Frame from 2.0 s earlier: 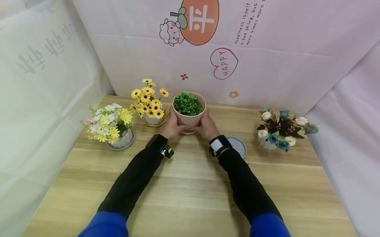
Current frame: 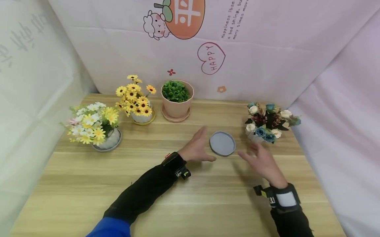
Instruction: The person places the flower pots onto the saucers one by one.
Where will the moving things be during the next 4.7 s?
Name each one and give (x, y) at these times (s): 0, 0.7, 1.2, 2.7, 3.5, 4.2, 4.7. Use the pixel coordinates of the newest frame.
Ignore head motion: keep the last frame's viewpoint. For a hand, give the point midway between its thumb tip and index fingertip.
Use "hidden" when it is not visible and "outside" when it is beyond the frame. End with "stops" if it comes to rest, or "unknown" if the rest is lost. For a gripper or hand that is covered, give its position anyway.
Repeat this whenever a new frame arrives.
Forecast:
blue-gray saucer: (223, 144) (224, 145) (223, 145) (181, 155) stops
pot of blue and cream roses: (267, 124) (266, 124) (266, 124) (263, 125) (240, 130) (218, 134) (207, 134)
left hand: (215, 141) (228, 143) (226, 142) (184, 152) stops
right hand: (249, 144) (268, 128) (268, 129) (266, 132) unknown

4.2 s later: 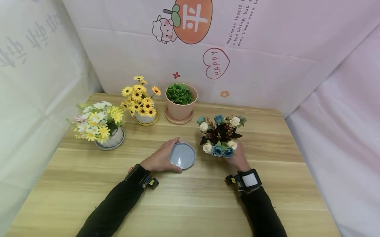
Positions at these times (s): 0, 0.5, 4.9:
pot of blue and cream roses: (220, 137) (210, 136) (197, 142)
left hand: (185, 153) (184, 154) (193, 151)
right hand: (225, 145) (214, 143) (202, 146)

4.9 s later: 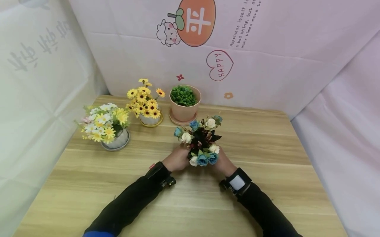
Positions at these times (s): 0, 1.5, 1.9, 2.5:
pot of blue and cream roses: (201, 143) (216, 130) (218, 126) hidden
left hand: (197, 152) (211, 140) (214, 136) unknown
right hand: (206, 148) (218, 137) (220, 133) unknown

